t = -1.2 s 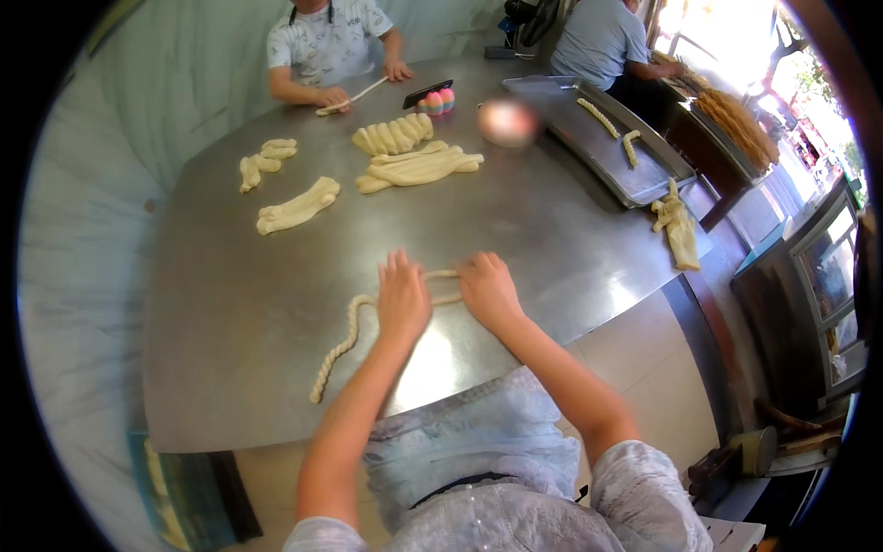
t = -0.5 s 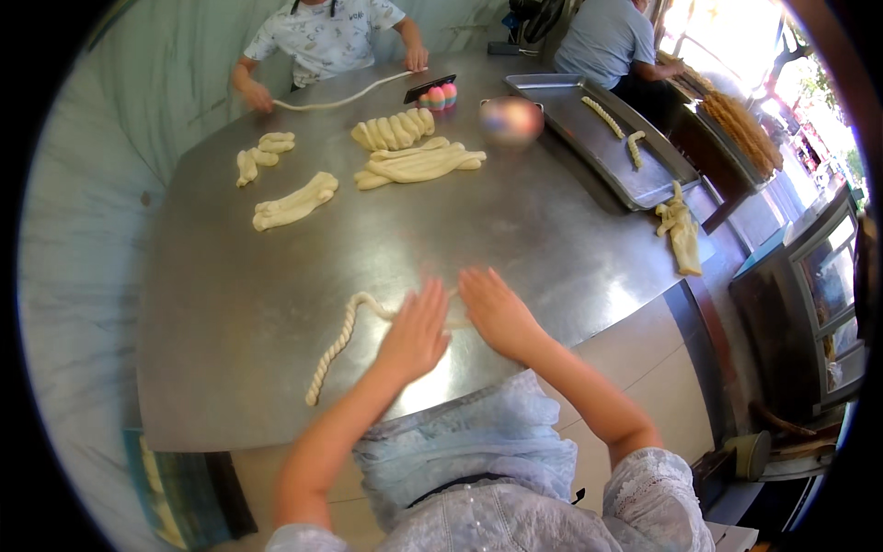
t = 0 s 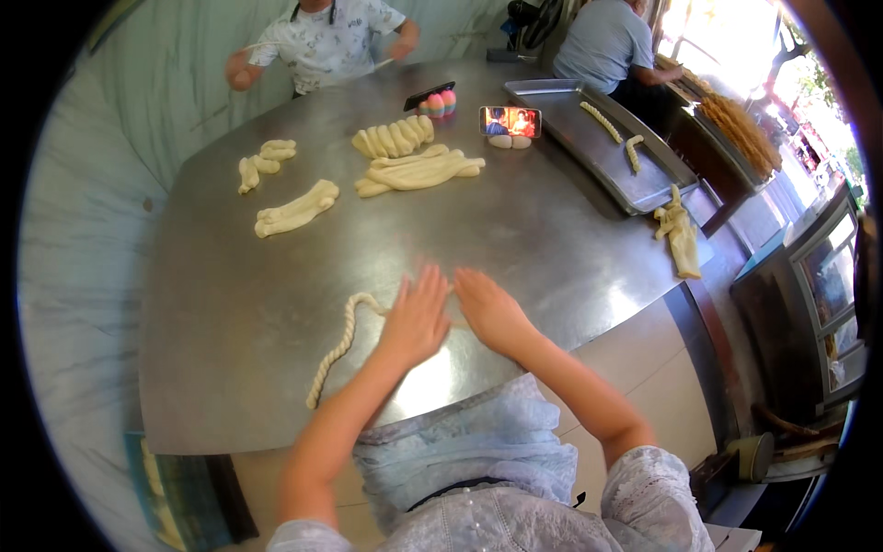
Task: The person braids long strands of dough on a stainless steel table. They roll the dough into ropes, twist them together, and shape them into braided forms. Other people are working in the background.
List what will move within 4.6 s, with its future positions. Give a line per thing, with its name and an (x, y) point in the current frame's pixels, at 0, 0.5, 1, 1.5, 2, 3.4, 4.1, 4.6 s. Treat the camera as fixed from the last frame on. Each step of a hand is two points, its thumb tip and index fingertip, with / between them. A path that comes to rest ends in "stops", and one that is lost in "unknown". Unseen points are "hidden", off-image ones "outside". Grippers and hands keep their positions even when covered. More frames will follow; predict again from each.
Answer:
long twisted dough rope: (363, 297) (352, 324) (353, 319) (357, 295) stops
left hand: (447, 323)/(440, 285) (440, 311)/(427, 289) (460, 377)/(444, 339) (461, 374)/(449, 324) (463, 304)/(443, 264) (473, 344)/(457, 302) (449, 323)/(434, 292) (313, 401)/(297, 386)
right hand: (466, 306)/(458, 288) (461, 307)/(459, 299) (470, 350)/(467, 333) (471, 348)/(461, 325) (455, 299)/(453, 285) (468, 322)/(466, 314) (463, 275)/(464, 271) (474, 284)/(472, 278)

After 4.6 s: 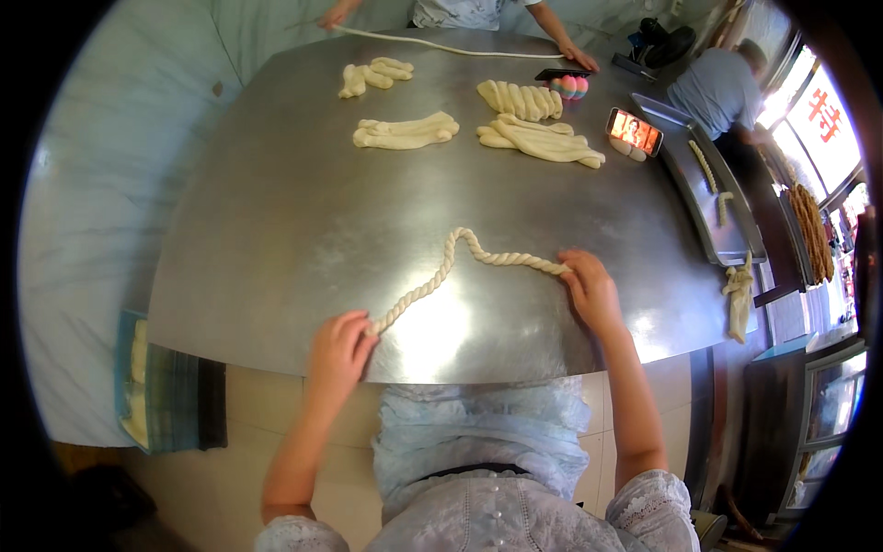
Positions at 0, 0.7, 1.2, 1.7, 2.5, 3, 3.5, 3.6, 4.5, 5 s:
long twisted dough rope: (455, 236) (459, 257) (490, 266) (484, 262) (459, 260) (492, 202) (509, 203) (507, 207) (492, 218) (474, 237)
left hand: (367, 337)/(355, 315) (452, 274)/(451, 251) (491, 273)/(488, 263) (505, 278)/(504, 270) (315, 267)/(309, 260) (322, 207)/(320, 201) (363, 225)/(351, 212) (377, 280)/(366, 254) (351, 266)/(340, 240) (314, 262)/(308, 248)
right hand: (571, 270)/(571, 263) (569, 284)/(576, 255) (596, 292)/(600, 282) (590, 290)/(591, 278) (600, 300)/(601, 290) (630, 288)/(632, 275) (634, 256)/(654, 246) (623, 275)/(635, 258) (613, 266)/(626, 248) (594, 312)/(595, 287)

